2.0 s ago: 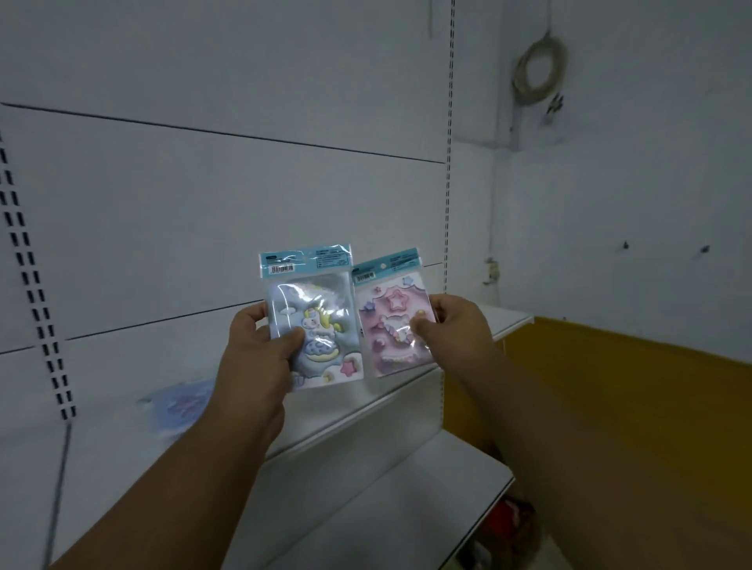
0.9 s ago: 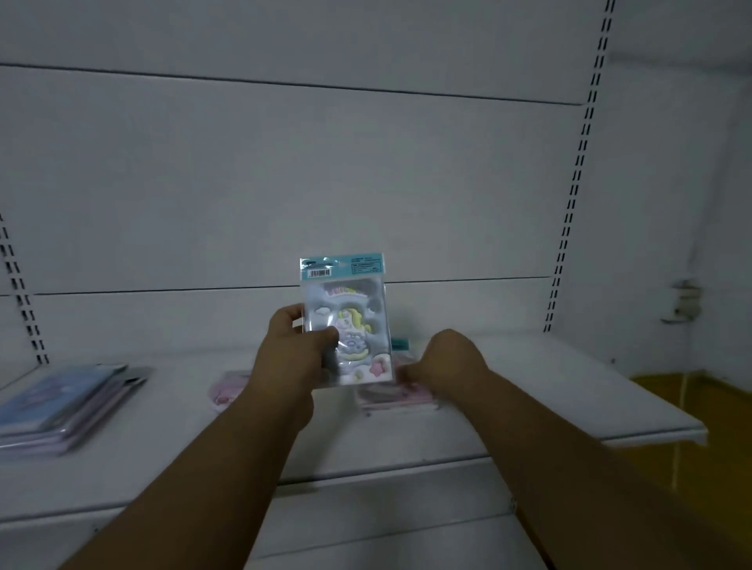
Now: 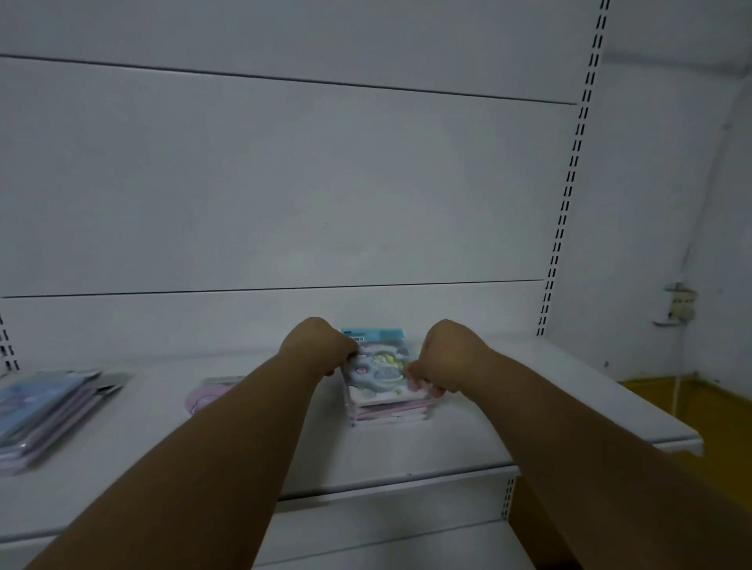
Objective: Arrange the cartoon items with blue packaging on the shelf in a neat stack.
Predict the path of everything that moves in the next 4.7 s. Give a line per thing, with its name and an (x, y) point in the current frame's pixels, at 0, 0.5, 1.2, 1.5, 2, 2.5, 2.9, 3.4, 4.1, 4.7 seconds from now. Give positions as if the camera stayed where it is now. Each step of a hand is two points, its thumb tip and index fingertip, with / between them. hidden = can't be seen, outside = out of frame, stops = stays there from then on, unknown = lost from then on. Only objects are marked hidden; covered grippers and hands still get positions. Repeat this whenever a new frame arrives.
blue cartoon packet with teal header: (381, 367) (354, 376) stops
stack of blue cartoon-girl notebooks: (42, 416) (42, 416) (42, 416) (39, 419) (10, 401) (16, 401) (26, 397) (23, 389) (5, 421) outside
left hand: (353, 347)/(337, 355) (304, 350)/(287, 347) outside outside outside outside outside outside outside outside
right hand: (407, 378)/(425, 379) (273, 298)/(287, 265) outside/(24, 342) (5, 401)/(60, 398) outside/(10, 371) outside/(17, 378) (8, 421)/(32, 394) (13, 406)/(43, 394) (31, 378)/(69, 427) (12, 455)/(34, 461)

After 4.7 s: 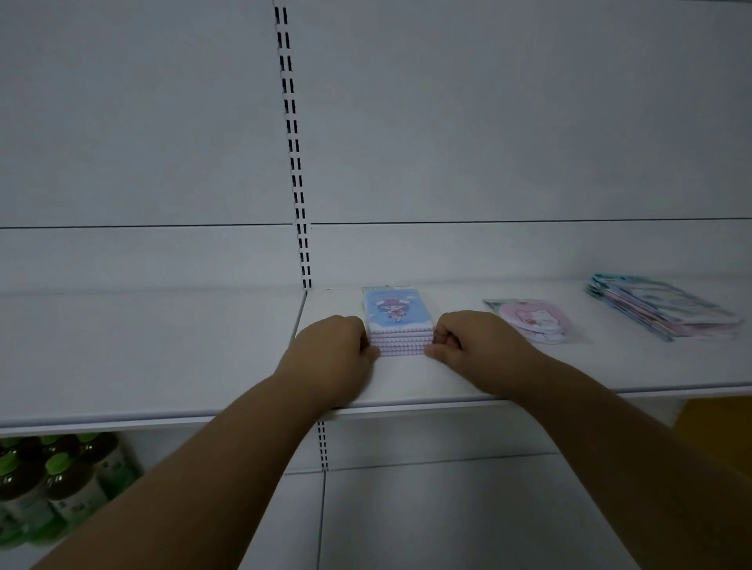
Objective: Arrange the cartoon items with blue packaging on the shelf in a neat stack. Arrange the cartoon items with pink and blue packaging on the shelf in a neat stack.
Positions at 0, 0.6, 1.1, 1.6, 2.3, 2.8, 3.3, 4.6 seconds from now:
blue cartoon packet with teal header: (665, 299) (665, 299) (665, 299) (665, 299) (665, 299) (665, 299) hidden (694, 295)
left hand: (377, 338)/(361, 345) (382, 332)/(358, 339) (369, 328)/(356, 341) (371, 329)/(355, 346) (364, 295)/(353, 323) (356, 294)/(346, 306) (558, 305)/(538, 295) (675, 326)/(648, 330)
right hand: (423, 343)/(440, 349) (426, 336)/(444, 341) (430, 331)/(440, 342) (429, 333)/(443, 342) (418, 288)/(437, 315) (436, 272)/(445, 297) (580, 227)/(581, 201) (719, 331)/outside

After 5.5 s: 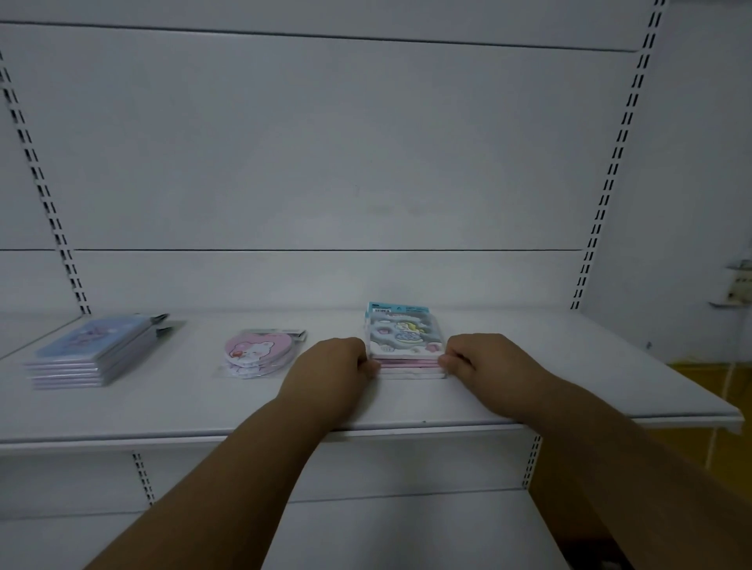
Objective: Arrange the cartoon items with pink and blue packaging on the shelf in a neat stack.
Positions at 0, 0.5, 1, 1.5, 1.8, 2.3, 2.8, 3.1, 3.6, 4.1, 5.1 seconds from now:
left hand: (375, 354)/(359, 368) (373, 357)/(359, 370) (376, 351)/(358, 354) (371, 357)/(359, 366) (353, 318)/(349, 336) (371, 324)/(364, 333) (379, 353)/(356, 368) (372, 354)/(359, 365) (375, 360)/(361, 368) (344, 327)/(349, 338) (374, 325)/(358, 357)
right hand: (438, 350)/(451, 365) (437, 365)/(450, 371) (440, 359)/(450, 363) (439, 356)/(448, 364) (452, 316)/(449, 334) (426, 321)/(434, 339) (428, 343)/(449, 362) (436, 357)/(454, 368) (435, 367)/(451, 372) (472, 331)/(459, 345) (437, 323)/(458, 360)

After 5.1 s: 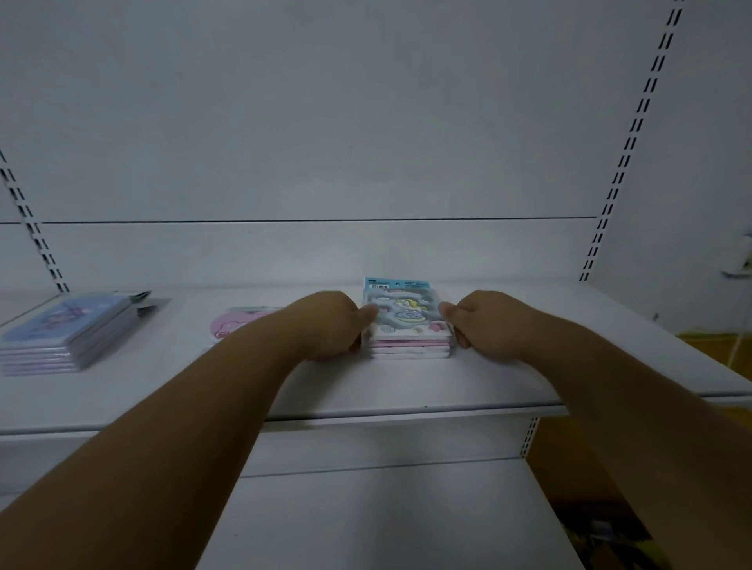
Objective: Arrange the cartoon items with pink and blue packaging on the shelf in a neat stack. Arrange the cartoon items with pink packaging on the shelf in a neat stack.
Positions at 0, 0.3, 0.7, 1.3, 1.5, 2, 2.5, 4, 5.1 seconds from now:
left hand: (371, 302)/(355, 336) (379, 306)/(358, 341) (377, 340)/(352, 356) (378, 341)/(359, 348) (379, 342)/(361, 351) (355, 341)/(339, 345) (212, 343)/(192, 331) (198, 341)/(185, 344) (193, 353)/(179, 358)
right hand: (440, 299)/(461, 338) (431, 308)/(448, 339) (439, 349)/(464, 358) (441, 345)/(458, 351) (443, 344)/(457, 351) (432, 318)/(442, 310) (264, 338)/(286, 324) (260, 350)/(283, 356) (261, 355)/(284, 360)

